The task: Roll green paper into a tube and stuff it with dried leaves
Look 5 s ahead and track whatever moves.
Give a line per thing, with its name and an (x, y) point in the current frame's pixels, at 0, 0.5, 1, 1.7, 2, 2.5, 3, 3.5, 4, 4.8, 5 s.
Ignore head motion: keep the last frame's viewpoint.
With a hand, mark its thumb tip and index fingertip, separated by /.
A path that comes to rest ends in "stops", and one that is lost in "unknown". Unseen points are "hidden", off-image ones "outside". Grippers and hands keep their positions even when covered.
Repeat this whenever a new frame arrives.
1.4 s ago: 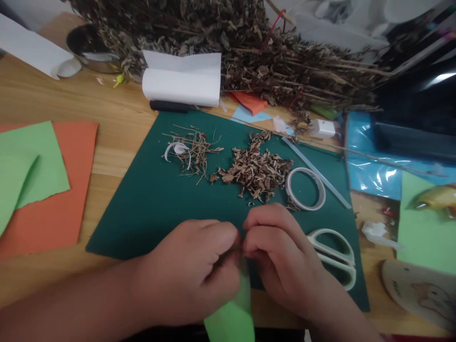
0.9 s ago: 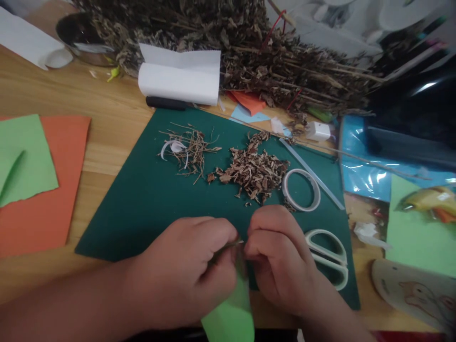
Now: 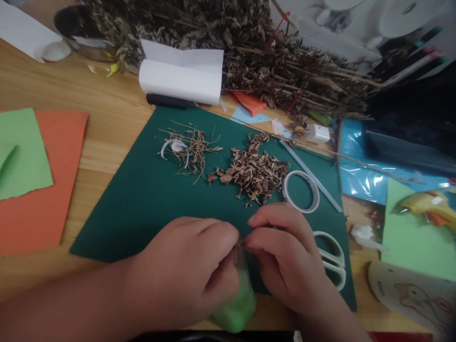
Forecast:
light green paper strip: (237, 304) (235, 305) (232, 316) (239, 309) (235, 309) (230, 319) (228, 310) (235, 313) (229, 315) stops
left hand: (220, 248)/(215, 270) (223, 248)/(218, 269) (226, 251)/(217, 274) (230, 252)/(231, 284) (228, 249)/(222, 272) (224, 259)/(223, 275) (230, 250)/(221, 270) (228, 253)/(223, 275) (227, 249)/(222, 270) stops
right hand: (256, 239)/(247, 244) (255, 242)/(246, 247) (252, 242)/(247, 252) (257, 249)/(253, 261) (255, 240)/(248, 250) (255, 242)/(243, 256) (253, 244)/(240, 249) (256, 245)/(244, 251) (256, 240)/(243, 250) (254, 241)/(242, 254) (254, 246)/(241, 256)

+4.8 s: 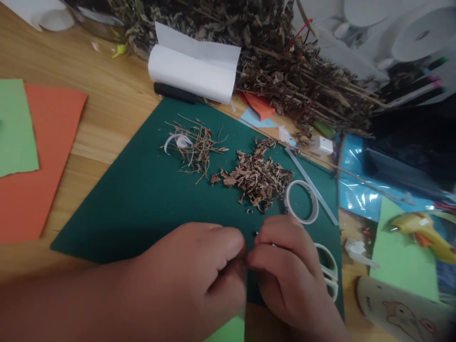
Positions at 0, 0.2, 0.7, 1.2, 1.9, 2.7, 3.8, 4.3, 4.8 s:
light green paper strip: (231, 331) (232, 331) (236, 330) (241, 327) (246, 323) (240, 327) (241, 266) (239, 262) (244, 264)
left hand: (229, 257)/(222, 281) (231, 256)/(225, 281) (232, 257)/(225, 285) (231, 258)/(226, 289) (232, 259)/(227, 289) (234, 259)/(224, 286) (231, 259)/(226, 292) (234, 261)/(225, 291) (234, 262)/(231, 300)
right hand: (261, 252)/(248, 265) (260, 258)/(247, 268) (259, 262)/(248, 268) (259, 265)/(247, 267) (262, 263)/(246, 272) (253, 260)/(246, 266) (254, 269)/(246, 274) (255, 269)/(245, 273) (258, 273)/(244, 274)

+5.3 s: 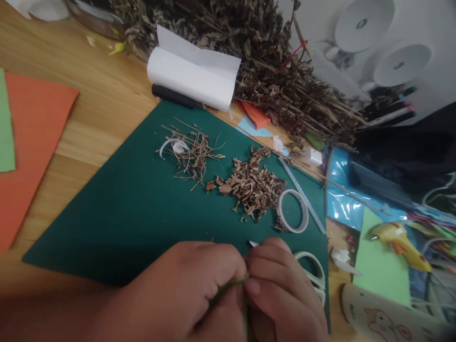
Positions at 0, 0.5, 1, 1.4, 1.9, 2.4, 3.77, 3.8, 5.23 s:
light green paper strip: (244, 299) (246, 311) (250, 314) (248, 318) (243, 323) (242, 317) (230, 336) (230, 336) (249, 315)
left hand: (229, 278)/(225, 319) (230, 284)/(226, 322) (231, 289)/(232, 315) (230, 284)/(234, 322) (223, 280)/(224, 317) (220, 282)/(222, 314) (221, 266)/(217, 292) (221, 266)/(217, 292) (250, 281)/(242, 324)
right hand: (250, 289)/(236, 295) (258, 289)/(238, 295) (267, 295)/(254, 311) (255, 293)/(251, 291) (251, 278)/(251, 290) (246, 274)/(248, 291) (254, 266)/(236, 266) (254, 265)/(237, 265) (275, 278)/(260, 305)

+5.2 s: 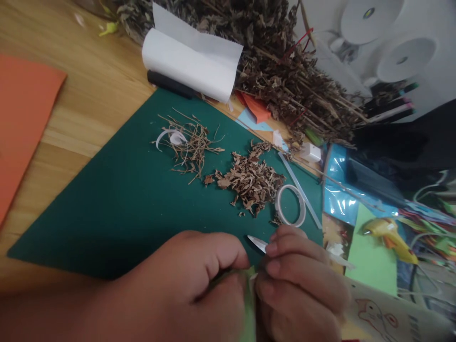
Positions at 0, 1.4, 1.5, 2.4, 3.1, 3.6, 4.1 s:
light green paper strip: (249, 309) (225, 316) (225, 314) (227, 324) (225, 335) (231, 320) (230, 311)
left hand: (249, 275)/(241, 318) (231, 260)/(225, 277) (233, 258)/(225, 276) (224, 261)/(222, 293) (231, 272)/(226, 304) (236, 269)/(226, 288) (235, 256)/(221, 280)
right hand: (275, 271)/(259, 298) (258, 272)/(250, 284) (261, 271)/(252, 283) (259, 252)/(250, 272) (255, 266)/(246, 285) (255, 269)/(253, 286) (254, 266)/(241, 275)

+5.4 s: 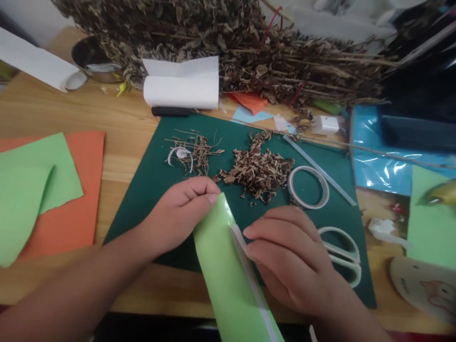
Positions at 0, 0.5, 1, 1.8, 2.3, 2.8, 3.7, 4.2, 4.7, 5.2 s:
light green paper strip: (229, 276) (200, 245) (223, 271) (218, 293) (219, 284) (221, 285) (222, 276) (226, 279) (227, 272) (225, 276)
white tape backing strip: (253, 279) (237, 280) (238, 219) (240, 146) stops
left hand: (217, 197)/(213, 209) (201, 179)/(198, 182) (192, 212)/(191, 219) (151, 321)/(163, 329) (170, 296)/(176, 293) (172, 292)/(176, 290) (178, 296)/(188, 289) (201, 297)/(200, 300) (206, 290)/(199, 280) (206, 291)/(199, 278)
right hand: (255, 251)/(245, 254) outside unknown

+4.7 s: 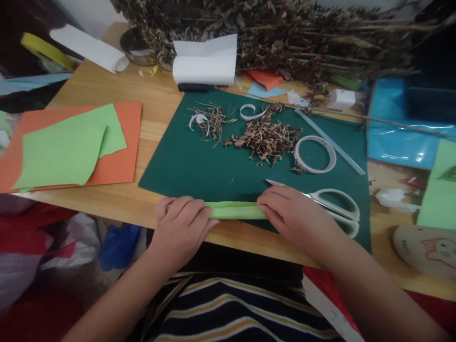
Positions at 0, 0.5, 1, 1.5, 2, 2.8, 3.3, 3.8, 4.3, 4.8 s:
light green paper strip: (232, 210) (230, 212) (229, 211) (230, 210) (231, 209) (230, 206) (225, 205) (231, 204) (223, 219) (174, 241)
left hand: (214, 219)/(209, 212) (214, 219)/(209, 210) (216, 217)/(207, 217) (216, 215)/(208, 217) (215, 209)/(208, 208) (214, 201)/(209, 202) (209, 216)/(209, 195) (231, 215)/(228, 191) (202, 220)/(206, 213) (161, 261)/(172, 235)
right hand: (263, 205)/(259, 210) (252, 223)/(256, 217) (251, 220)/(254, 218) (252, 216)/(254, 216) (250, 217)/(253, 212) (251, 209)/(248, 199) (255, 210)/(242, 198) (234, 212)/(231, 191) (237, 220)/(232, 215) (229, 240)/(216, 233)

